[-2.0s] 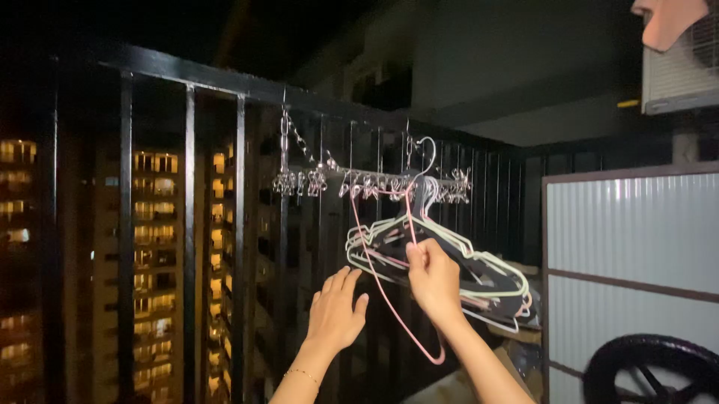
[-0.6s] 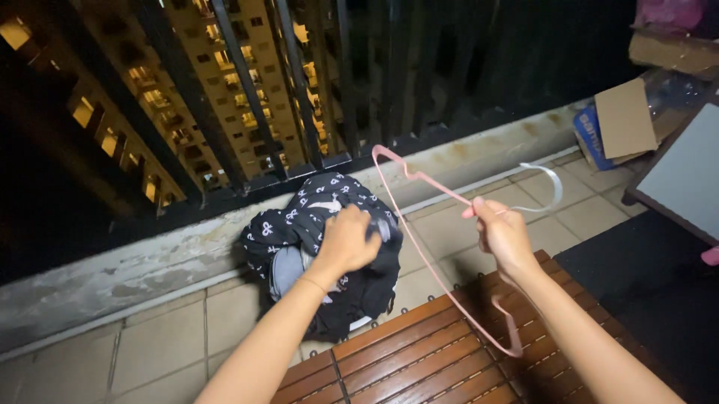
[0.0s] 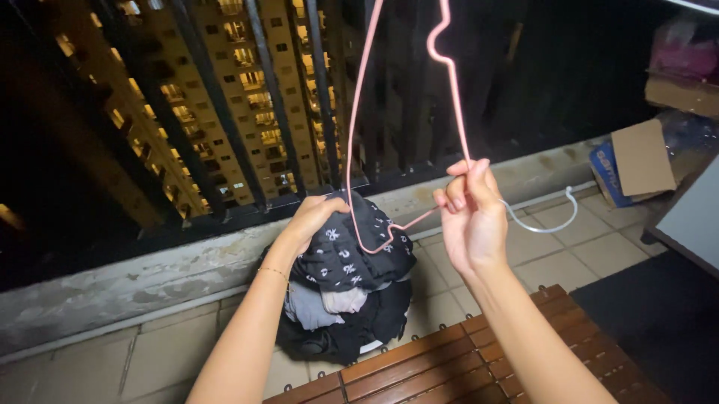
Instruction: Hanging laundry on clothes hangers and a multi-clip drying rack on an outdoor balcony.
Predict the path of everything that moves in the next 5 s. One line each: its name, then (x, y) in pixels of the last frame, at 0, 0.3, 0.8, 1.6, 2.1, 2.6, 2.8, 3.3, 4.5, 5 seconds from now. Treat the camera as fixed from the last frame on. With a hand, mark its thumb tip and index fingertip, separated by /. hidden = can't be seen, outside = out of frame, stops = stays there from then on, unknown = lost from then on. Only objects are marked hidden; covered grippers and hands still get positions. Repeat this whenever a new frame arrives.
pink wire hanger: (413, 140) (405, 136) (318, 165) (550, 61) outside (704, 64) outside hidden hidden hidden
black bow-print pants: (351, 247) (341, 240) (301, 232) (418, 187) (518, 102) (496, 145) (597, 183) outside hidden hidden
left hand: (346, 208)/(350, 212) (327, 182)/(332, 186) (211, 110)/(215, 118) (338, 257)/(295, 144) (293, 165)/(282, 140) (341, 83)/(348, 43) (510, 153)/(526, 120) outside unknown
right hand: (489, 161)/(460, 173) (485, 156)/(454, 168) (365, 173)/(370, 205) outside/(604, 48) outside outside/(689, 33) outside unknown

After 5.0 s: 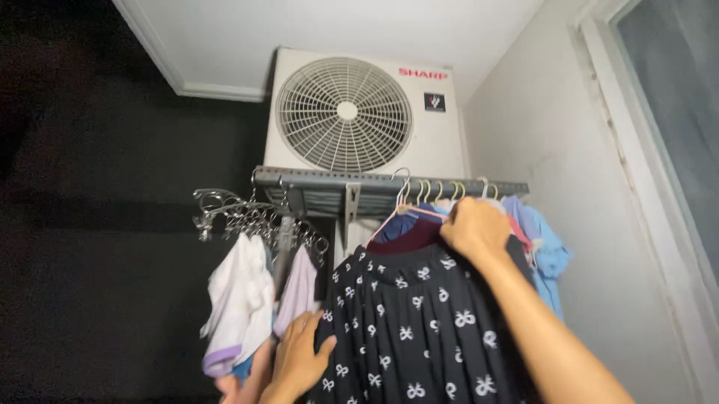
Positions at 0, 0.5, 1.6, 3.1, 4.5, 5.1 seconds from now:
pink wire hanger: (404, 224) (394, 210) (392, 212) hidden hidden hidden
black bow-print pants: (410, 331) (396, 297) (393, 306) hidden hidden hidden
left hand: (334, 336)/(321, 306) (352, 309)/(343, 282) (353, 316)/(343, 288) unknown
right hand: (453, 222)/(464, 217) (421, 211)/(433, 203) (403, 244)/(409, 225) unknown

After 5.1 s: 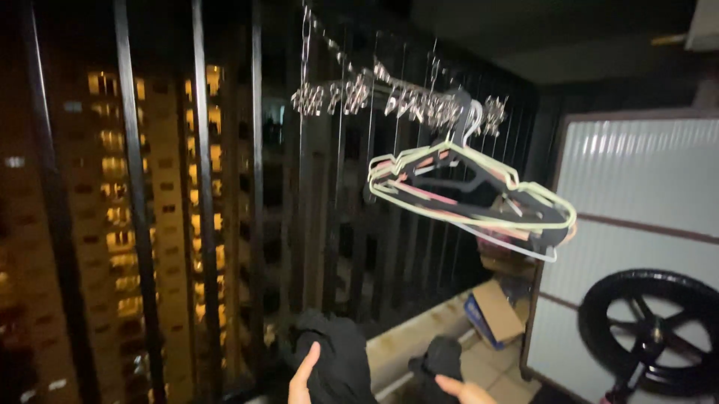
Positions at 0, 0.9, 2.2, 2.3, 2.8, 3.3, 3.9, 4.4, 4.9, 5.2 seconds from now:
black lettered T-shirt: (343, 361) (372, 272) outside outside outside outside outside (368, 349) outside (422, 399)
pale green wire hanger: hidden (464, 188) outside outside outside outside outside (403, 381) (408, 334) (426, 315)
left hand: (313, 342)/(337, 337) (369, 241)/(365, 241) outside outside outside outside (351, 364)/(352, 351) outside/(331, 382) (314, 359)/(292, 318) (321, 304)/(310, 272)
right hand: (440, 368)/(433, 385) (467, 174)/(475, 175) (375, 401)/outside outside outside (368, 403)/outside (350, 381)/(354, 393) (410, 295)/(412, 303) (406, 318)/(405, 321) (409, 278)/(429, 287)

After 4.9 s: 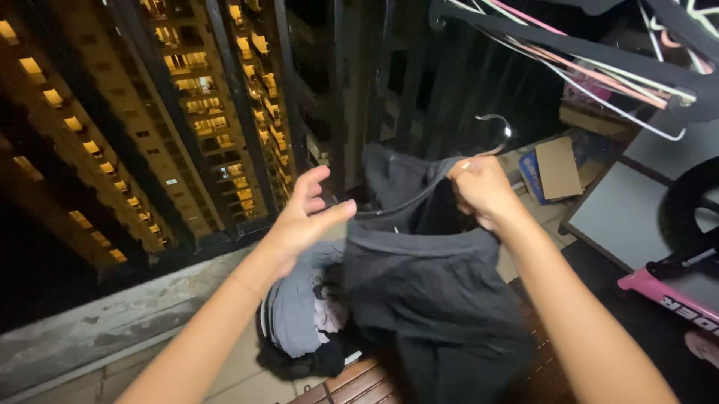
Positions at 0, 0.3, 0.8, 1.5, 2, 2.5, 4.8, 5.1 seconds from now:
black lettered T-shirt: (433, 286) (463, 261) (509, 190) (517, 49) (458, 116) (459, 223) stops
pale green wire hanger: (455, 196) (485, 188) (613, 96) outside outside hidden outside outside
dark gray plastic hanger: (595, 45) (595, 45) (595, 45) (595, 45) (595, 45) hidden outside outside
white T-shirt with purple print: (436, 352) (436, 352) (436, 352) (436, 352) (436, 352) (436, 352) hidden (395, 181)
left hand: (347, 215)/(326, 170) (357, 159)/(344, 119) (293, 85)/(277, 118) (354, 97)/(347, 87) (335, 176)/(330, 167) (300, 304)/(289, 276) unknown
right hand: (456, 178)/(454, 183) (471, 139)/(498, 153) (633, 58)/(633, 94) outside outside (425, 327)/(426, 319) outside outside

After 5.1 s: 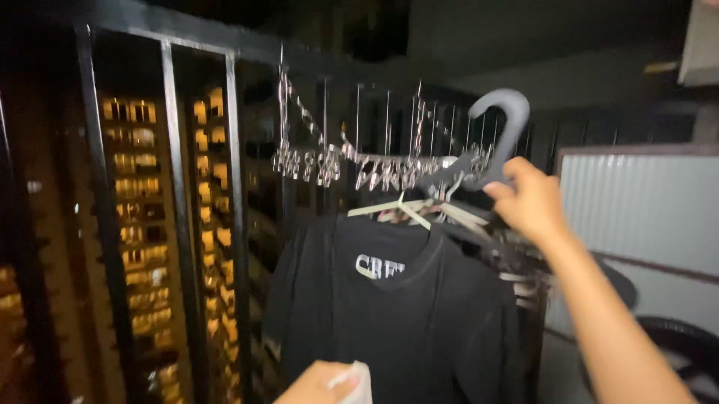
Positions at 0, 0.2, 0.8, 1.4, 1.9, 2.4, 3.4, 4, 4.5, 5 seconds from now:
dark gray plastic hanger: (500, 219) (571, 263) outside outside outside outside outside outside outside outside
white T-shirt with purple print: (355, 385) outside outside outside outside outside outside outside outside outside
left hand: (346, 395)/(347, 389) (340, 370)/(337, 365) (237, 330)/(244, 324) outside outside outside outside outside outside (238, 394)/(243, 396)
right hand: (490, 187)/(506, 176) (616, 253)/(608, 258) outside outside outside outside outside outside outside outside

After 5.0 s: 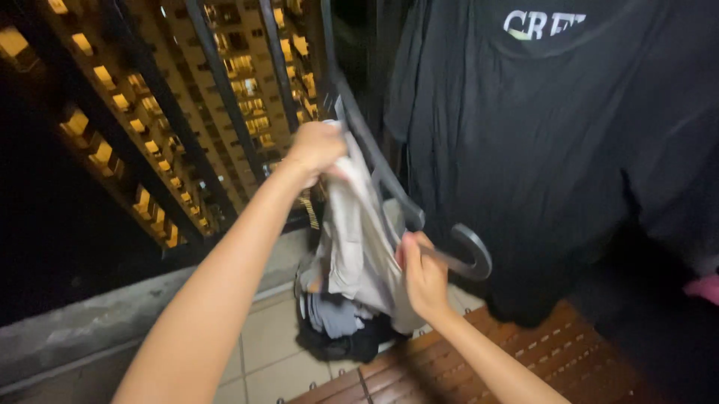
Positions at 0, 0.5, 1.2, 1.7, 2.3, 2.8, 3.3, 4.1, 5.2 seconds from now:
dark gray plastic hanger: (382, 191) (371, 196) (385, 261) (385, 265) (386, 270) (382, 210) outside outside outside
white T-shirt with purple print: (365, 236) (340, 242) (340, 247) (340, 250) (327, 252) (350, 258) (478, 130) (593, 33) (534, 105)
left hand: (343, 153)/(348, 155) (278, 128)/(271, 118) (289, 162)/(294, 158) (273, 185)/(287, 179) (271, 184)/(271, 183) (354, 188)/(353, 182) (293, 35)/(299, 11) (423, 96)/(414, 90) (448, 118)/(444, 111)
right hand: (413, 235)/(405, 262) (409, 239)/(412, 269) (401, 295)/(411, 304) unknown

